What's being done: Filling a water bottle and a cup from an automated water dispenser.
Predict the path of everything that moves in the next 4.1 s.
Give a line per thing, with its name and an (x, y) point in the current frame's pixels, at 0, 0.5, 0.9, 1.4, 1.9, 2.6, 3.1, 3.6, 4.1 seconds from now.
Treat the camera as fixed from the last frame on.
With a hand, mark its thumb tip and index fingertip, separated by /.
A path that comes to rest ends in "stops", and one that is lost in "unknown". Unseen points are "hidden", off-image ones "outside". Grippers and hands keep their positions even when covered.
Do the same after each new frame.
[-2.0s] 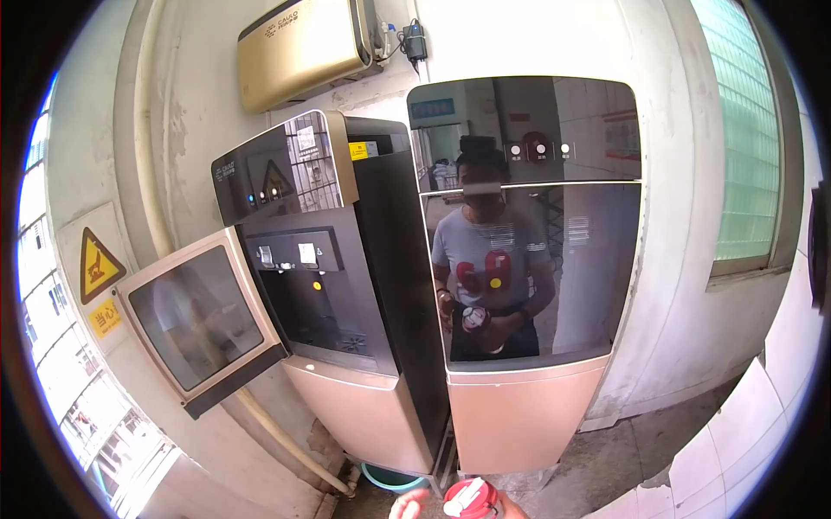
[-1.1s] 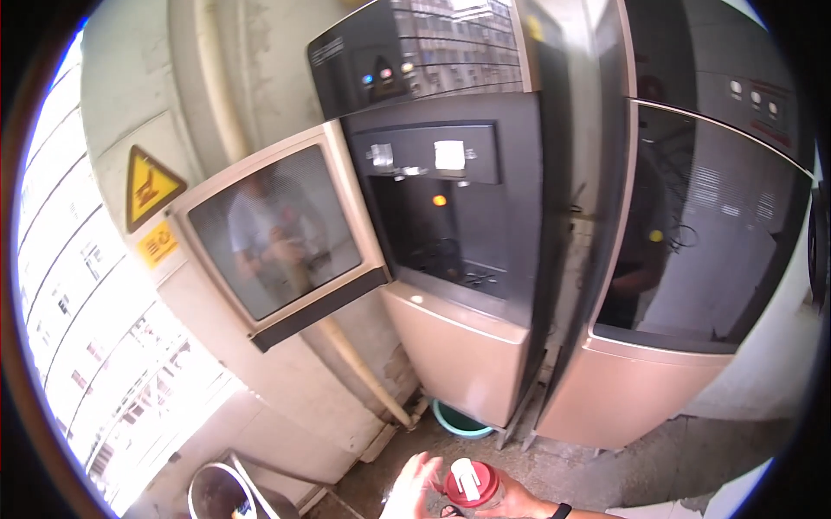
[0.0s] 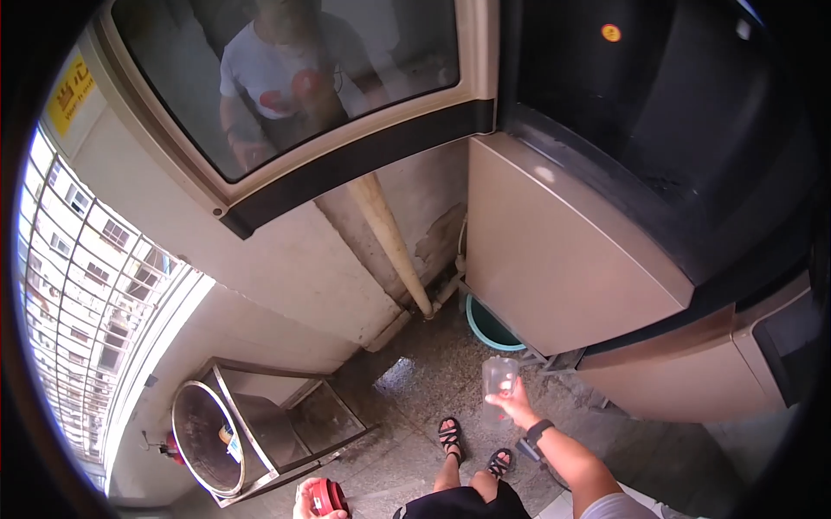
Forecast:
clear plastic bottle with red print: (500, 381) (503, 351) (591, 231) (581, 70) (592, 53) (590, 67) stops
red bottle lid with straw: (327, 498) (344, 483) (341, 415) hidden hidden (391, 417) (406, 451) (391, 466) (166, 500)
left hand: (342, 513)/(318, 482) (362, 500)/(340, 467) (367, 455)/(351, 416) (357, 443)/(339, 411) (362, 444)/(342, 409) (420, 446)/(403, 409) (438, 476)/(409, 439) (427, 497)/(405, 452) (158, 503)/(140, 472)
right hand: (484, 399)/(499, 378) (509, 332)/(497, 348) (570, 282)/(599, 188) (553, 85)/(598, 62) (586, 101)/(638, 44) outside outside (578, 0)/outside outside

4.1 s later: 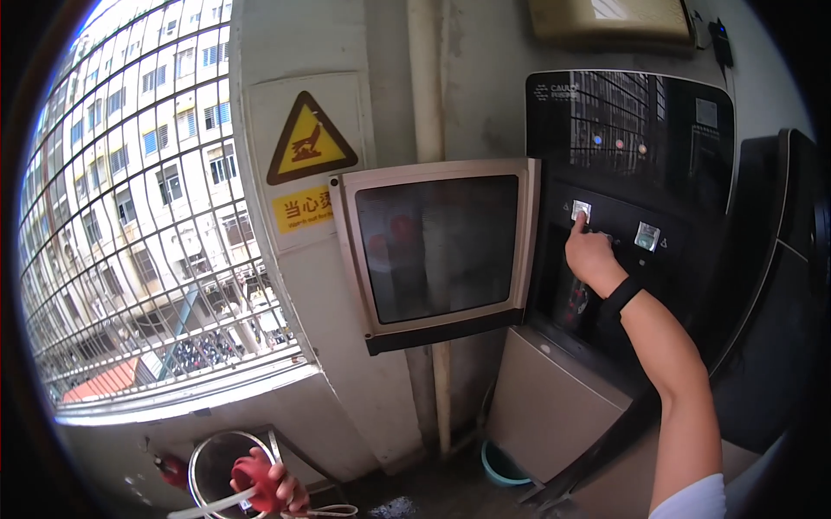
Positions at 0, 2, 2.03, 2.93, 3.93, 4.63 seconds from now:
clear plastic bottle with red print: (573, 300) (573, 300) (573, 300) (573, 300) (573, 300) (537, 394)
red bottle lid with straw: (257, 481) hidden hidden (329, 468) (351, 498) (349, 430)
left hand: (235, 484)/(255, 454) (203, 512)/(208, 516) (203, 513)/(209, 518) (315, 466)/(347, 476) (324, 497)/(357, 486) (358, 443)/(338, 407)
right hand: (579, 250)/(584, 216) (580, 249)/(584, 218) (580, 249)/(585, 218) (584, 252)/(588, 221) (587, 276)/(600, 247) (523, 422)/(549, 374)

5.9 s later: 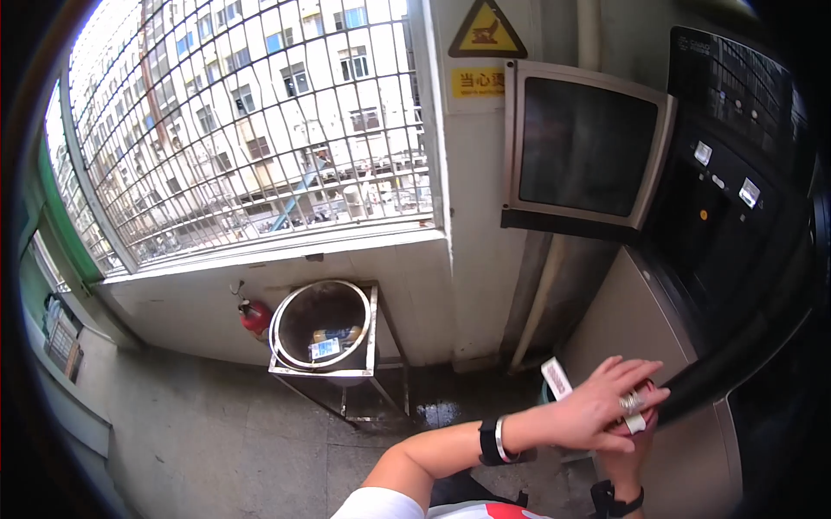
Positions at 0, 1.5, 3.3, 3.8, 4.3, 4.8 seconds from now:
clear plastic bottle with red print: hidden (554, 396) (647, 314) (652, 279) (646, 227) (657, 221)
red bottle lid with straw: (632, 410) (540, 337) (638, 305) (654, 261) (665, 210) (675, 213)
left hand: (623, 439)/(658, 382) (540, 354)/(546, 330) (644, 271)/(640, 256) (654, 291)/(645, 250) (666, 237)/(652, 196) (672, 240)/(662, 193)
right hand: (586, 423)/(629, 379) (543, 416)/(557, 399) (613, 343)/(645, 308) (633, 307)/(655, 279) (696, 199)/(698, 164) (701, 201)/(698, 166)

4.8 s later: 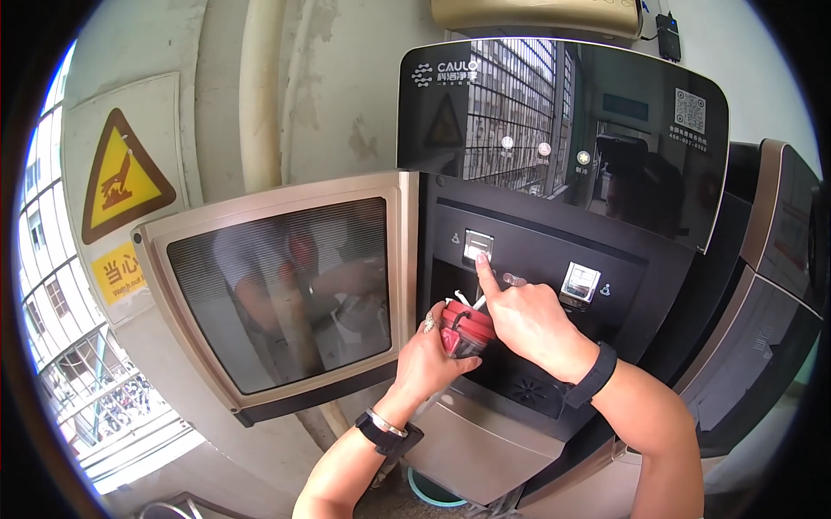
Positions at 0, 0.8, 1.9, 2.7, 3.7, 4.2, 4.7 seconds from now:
clear plastic bottle with red print: (445, 370) (428, 366) (466, 460) (471, 475) (503, 404) (520, 392) (528, 390)
red bottle lid with straw: (467, 324) (472, 328) (441, 415) (449, 436) (532, 343) (544, 329) (545, 323)
left hand: (477, 363)/(439, 304) (475, 366)/(453, 305) (448, 459)/(442, 385) (459, 469)/(462, 425) (548, 376)/(510, 323) (569, 355)/(531, 317) (566, 339)/(537, 324)
right hand: (506, 307)/(489, 257) (505, 307)/(488, 257) (452, 486)/(466, 421) (458, 502)/(471, 444) (576, 342)/(576, 294) (578, 337)/(574, 296) (585, 334)/(572, 295)

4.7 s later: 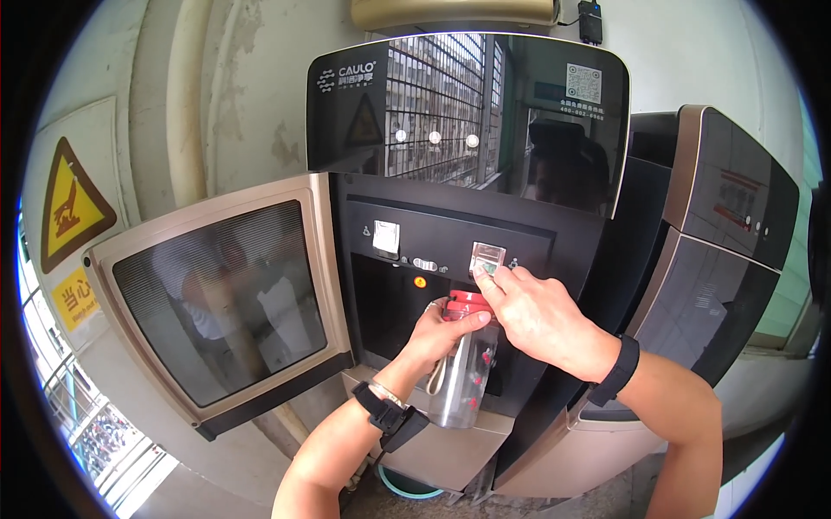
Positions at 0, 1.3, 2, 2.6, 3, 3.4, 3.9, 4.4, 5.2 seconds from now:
clear plastic bottle with red print: (462, 370) (476, 337) (473, 357) (473, 355) (470, 348) (484, 365) (476, 388) (419, 498) (462, 501)
red bottle lid with straw: (469, 304) (442, 300) (464, 313) (445, 312) (444, 302) (453, 310) (431, 322) (374, 455) outside
left hand: (489, 316)/(463, 305) (465, 316)/(419, 293) (482, 338)/(431, 294) (430, 343)/(445, 298) (430, 334)/(444, 296) (436, 338)/(455, 305) (438, 340)/(422, 311) (387, 469)/(366, 434) outside/(277, 513)
right hand: (505, 308)/(486, 272) (500, 325)/(495, 267) (505, 326)/(493, 267) (513, 328)/(493, 270) (510, 320)/(496, 263) (512, 327)/(494, 269) (498, 310)/(483, 260) (426, 504)/(426, 444) (484, 512)/(485, 484)

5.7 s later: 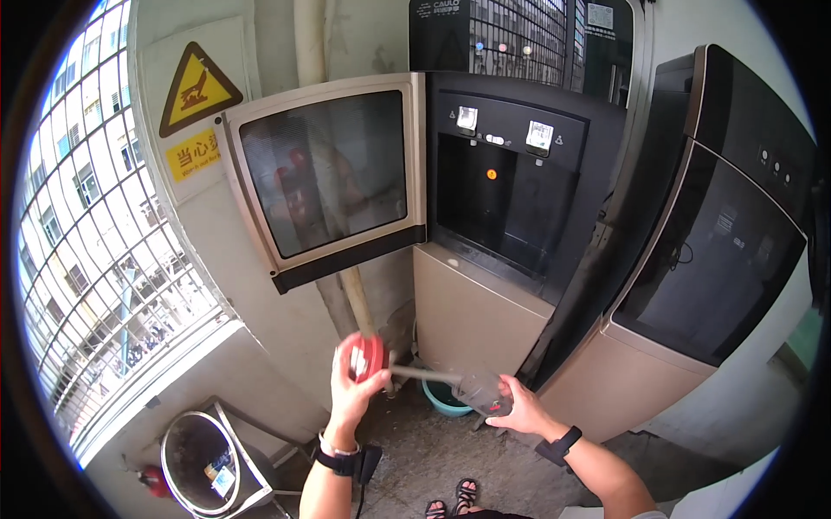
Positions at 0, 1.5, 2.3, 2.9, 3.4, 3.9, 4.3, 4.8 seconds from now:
clear plastic bottle with red print: (480, 392) (469, 206) (476, 190) stops
red bottle lid with straw: (366, 359) (470, 170) (474, 157) stops
left hand: (391, 377)/(362, 340) (483, 190)/(475, 155) (512, 183)/(536, 154) (543, 198)/(534, 155) (519, 218)/(532, 220) (546, 185)/(556, 197) (546, 180)/(557, 195) (536, 219)/(530, 208)
right hand: (489, 422)/(504, 379) (525, 232)/(508, 234) (525, 216)/(503, 214) (531, 191)/(513, 179) (521, 194)/(532, 170) (546, 192)/(542, 143) (549, 194)/(543, 146) (544, 195)/(543, 151)

